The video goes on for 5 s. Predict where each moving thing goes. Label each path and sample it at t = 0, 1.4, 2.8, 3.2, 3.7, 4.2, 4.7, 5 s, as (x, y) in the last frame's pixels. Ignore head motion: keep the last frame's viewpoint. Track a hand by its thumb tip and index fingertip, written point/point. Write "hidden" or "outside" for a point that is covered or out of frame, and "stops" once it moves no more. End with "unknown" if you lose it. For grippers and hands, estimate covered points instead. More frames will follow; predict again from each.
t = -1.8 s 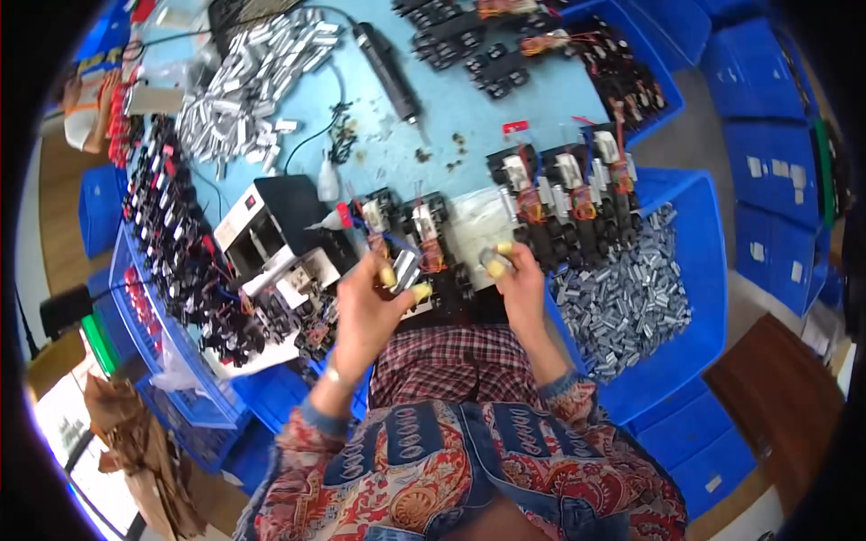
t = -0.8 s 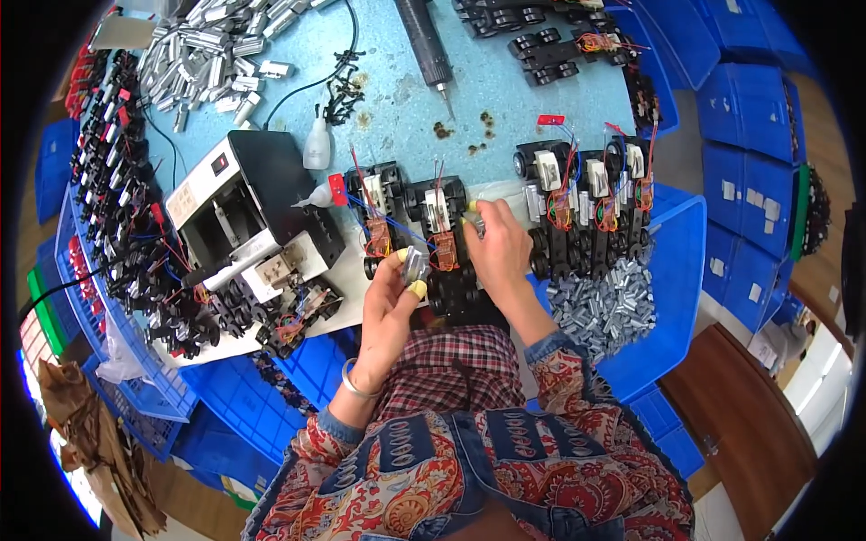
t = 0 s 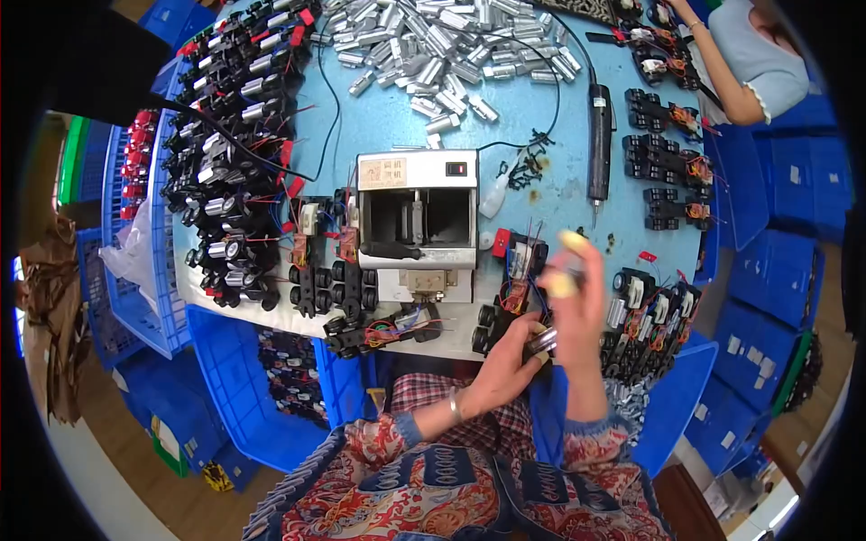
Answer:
black toy truck chassis with wires: hidden (557, 319) (556, 322) (567, 322) (585, 315) stops
silver plastic toy fuel tank: (543, 341) (533, 307) (543, 307) (552, 307) (571, 306) stops
silver plastic toy fuel tank: (568, 276) (580, 317) (578, 319) (591, 317) (605, 311) stops
silver plastic toy fuel tank: hidden hidden hidden hidden hidden hidden (555, 367) (515, 317)
left hand: (539, 354)/(539, 325) (528, 323)/(529, 310) (555, 316)/(557, 311) (558, 324)/(551, 299) (538, 169)/(549, 149) (490, 88)/(504, 82) (472, 332)/(473, 308) (463, 335)/(469, 312)
right hand: (550, 279)/(565, 243) (575, 328)/(582, 308) (573, 332)/(586, 306) (586, 332)/(600, 305) (583, 416)/(583, 412) (553, 394)/(550, 390) (572, 380)/(579, 366) (516, 322)/(527, 306)

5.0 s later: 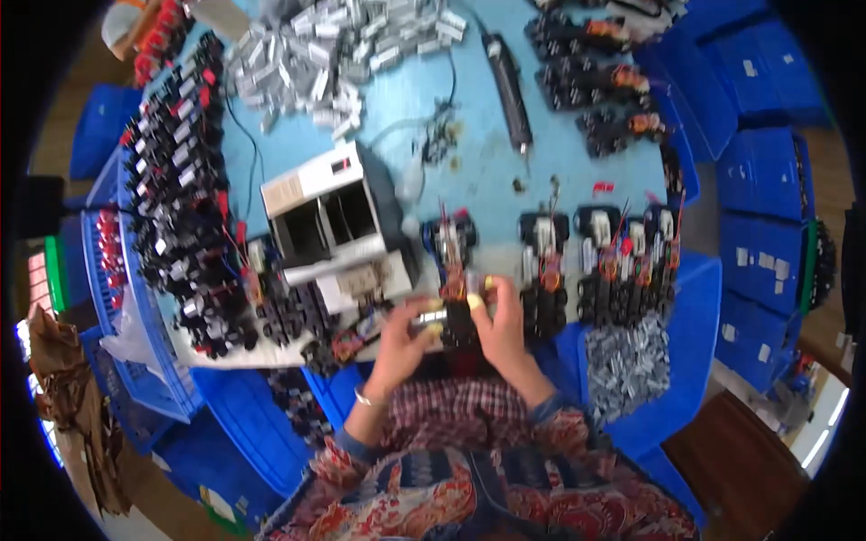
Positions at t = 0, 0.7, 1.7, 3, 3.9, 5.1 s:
black toy truck chassis with wires: (456, 281) (460, 290) (464, 295) (504, 283) stops
black toy truck chassis with wires: (349, 339) (349, 339) (349, 339) (349, 339) (349, 339) (417, 331)
silver plastic toy fuel tank: (432, 316) (426, 308) (440, 290) (478, 283) stops
silver plastic toy fuel tank: (484, 292) (489, 280) (482, 282) (524, 270) stops
left hand: (433, 325)/(431, 301) (430, 312)/(421, 295) (438, 297)/(439, 292) (485, 301)/(475, 277) (313, 116)/(308, 99) (393, 322)/(396, 301)
right hand: (482, 297)/(488, 277) (493, 294)/(495, 276) (483, 291)/(490, 282) (601, 346)/(600, 341) (607, 363)/(603, 362) (440, 339)/(438, 323)

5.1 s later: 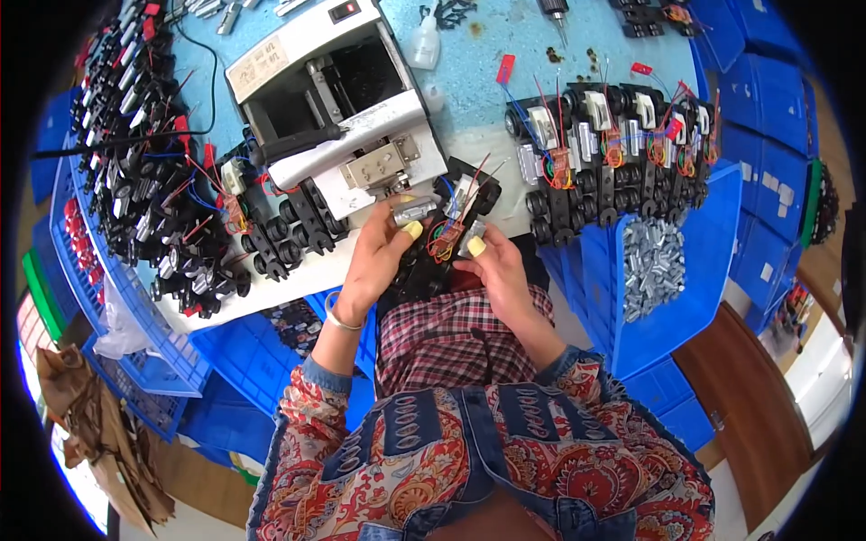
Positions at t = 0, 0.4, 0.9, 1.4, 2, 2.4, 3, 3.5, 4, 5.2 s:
black toy truck chassis with wires: (445, 233) (444, 233) (445, 240) (458, 240) (460, 238) (461, 232) (488, 212) (486, 190) hidden hidden
silver plastic toy fuel tank: (414, 210) (421, 210) (420, 214) (433, 221) (438, 224) (438, 218) hidden hidden hidden hidden
silver plastic toy fuel tank: (472, 239) (470, 237) (470, 242) (489, 233) (485, 231) (484, 224) hidden hidden hidden hidden
left hand: (415, 225)/(415, 199) (409, 220)/(411, 191) (416, 223)/(424, 204) (434, 234)/(443, 218) (441, 235)/(447, 222) (448, 237)/(453, 222) (456, 227)/(440, 204) (461, 202)/(441, 184) (216, 137)/(212, 116) (238, 137)/(224, 126)
right hand: (472, 239)/(465, 221) (467, 244)/(465, 221) (452, 264)/(467, 226) (481, 243)/(483, 216) (483, 240)/(472, 225) (483, 239)/(477, 224) (539, 221)/(534, 198) (714, 163)/(720, 148) (667, 241)/(668, 234) (406, 257)/(407, 228)

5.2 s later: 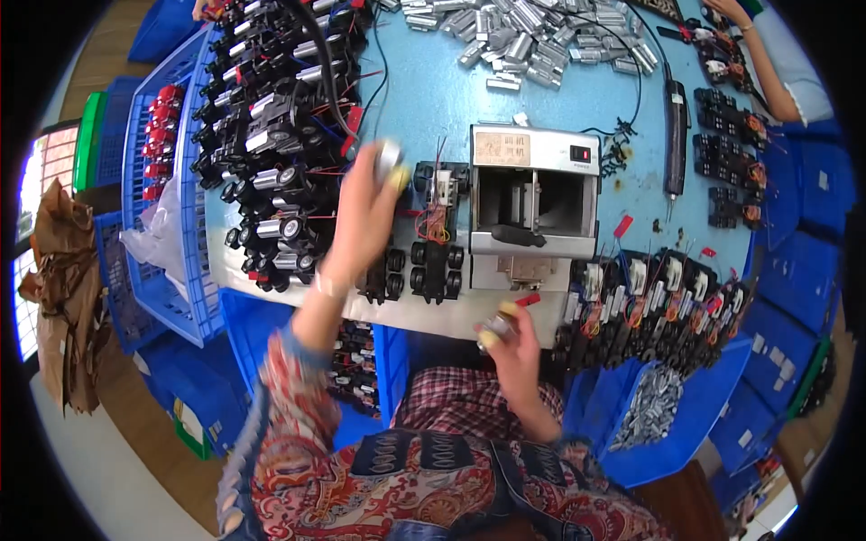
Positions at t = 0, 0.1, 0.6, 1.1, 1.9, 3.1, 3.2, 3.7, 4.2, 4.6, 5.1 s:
black toy truck chassis with wires: (437, 230) (437, 230) (437, 230) (444, 305) (442, 313) (449, 282) (449, 275) (442, 268) stops
black toy truck chassis with wires: (380, 268) (380, 268) (380, 268) (380, 268) (380, 268) (380, 268) (380, 268) (380, 268) (380, 268) (375, 234) (385, 287)
silver plastic toy fuel tank: (387, 161) (389, 232) (417, 300) (425, 293) (426, 301) (431, 270) (426, 264) (423, 255) (420, 244) (417, 233) (417, 233)
silver plastic toy fuel tank: (498, 329) (481, 308) (505, 304) (494, 297) (472, 304) (473, 275) hidden hidden hidden hidden hidden
silver plastic toy fuel tank: hidden hidden hidden hidden hidden hidden hidden hidden (382, 23) (378, 274) (358, 290)
left hand: (405, 167)/(394, 147) (412, 234)/(400, 208) (421, 320)/(416, 298) (414, 304)/(413, 284) (423, 316)/(413, 287) (428, 283)/(427, 266) (421, 278)/(417, 262) (386, 48)/(387, 37) (388, 45)/(381, 34) (378, 286)/(369, 266) (371, 304)/(357, 283)
right hand: (490, 335)/(500, 312) (473, 317)/(485, 294) (502, 311)/(500, 292) (495, 300)/(489, 287) (472, 307)/(470, 299) (472, 287)/(472, 280) (502, 303)/(503, 290) (588, 368)/(583, 367) (569, 369)/(568, 370) (626, 395)/(628, 395) (456, 314)/(453, 297)

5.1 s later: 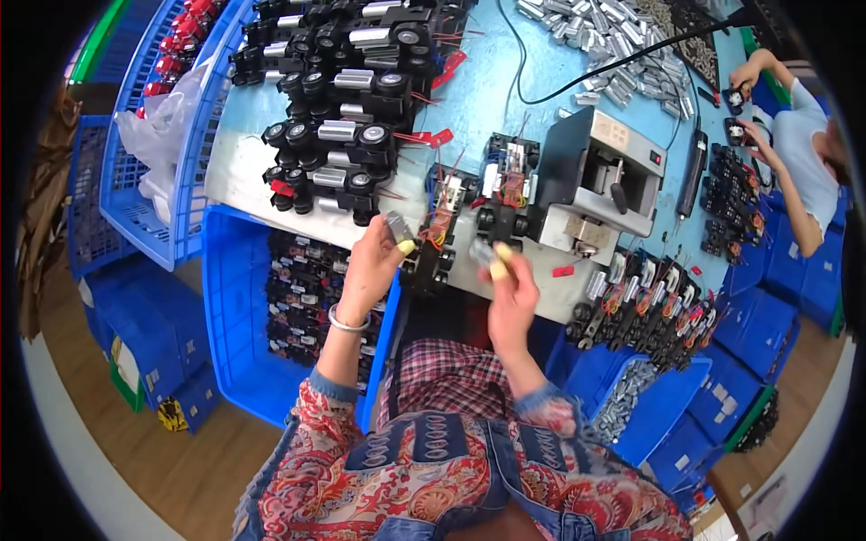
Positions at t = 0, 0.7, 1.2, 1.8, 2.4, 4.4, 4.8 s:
black toy truck chassis with wires: (437, 230) (431, 238) (431, 243) (429, 245) (427, 245) (462, 233) (462, 233)
silver plastic toy fuel tank: (398, 229) (411, 226) (417, 232) (412, 234) (410, 233) hidden hidden
silver plastic toy fuel tank: (484, 253) (457, 232) (453, 235) (463, 242) (454, 239) hidden hidden
small white glue bottle: hidden hidden hidden hidden hidden (580, 212) (720, 330)
left hand: (408, 246)/(398, 221) (411, 232)/(419, 220) (418, 241)/(425, 249) (414, 245)/(421, 230) (413, 242)/(421, 231) (590, 356)/(606, 330) (633, 353)/(655, 338)
right hand: (503, 270)/(504, 253) (450, 246)/(463, 236) (445, 249)/(454, 247) (469, 244)/(473, 219) (456, 249)/(460, 243) (596, 222)/(598, 204) (715, 324)/(725, 320)

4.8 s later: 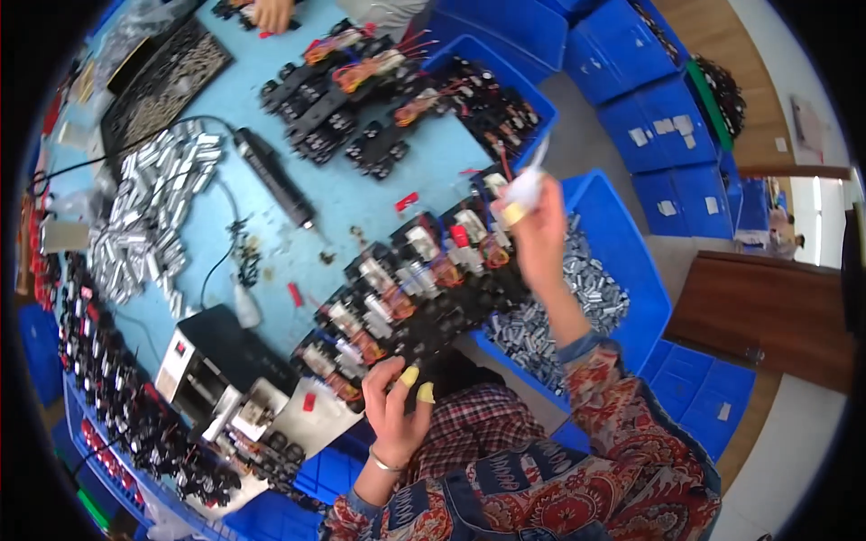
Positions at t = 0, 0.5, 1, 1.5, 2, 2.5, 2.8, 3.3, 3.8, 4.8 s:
small white glue bottle: (522, 191) (540, 181) (580, 204) (568, 210) (567, 212) (567, 213) (579, 221) (549, 239) (556, 248) (539, 262)
left hand: (425, 385)/(408, 369) (460, 322)/(456, 292) (546, 277)/(533, 235) (540, 282)/(532, 243) (539, 283)/(532, 245) (529, 288)/(533, 252) (527, 286)/(532, 254) (529, 282)/(533, 252) (530, 284)/(533, 259) (525, 321)/(518, 292)
right hand: (496, 209)/(509, 179) (538, 192)/(543, 169) (577, 206)/(581, 191) (559, 214)/(566, 200) (561, 214)/(564, 202) (558, 218)/(566, 203) (568, 226)/(575, 213) (537, 244)/(548, 227) (542, 252)/(557, 235) (526, 269)/(539, 250)

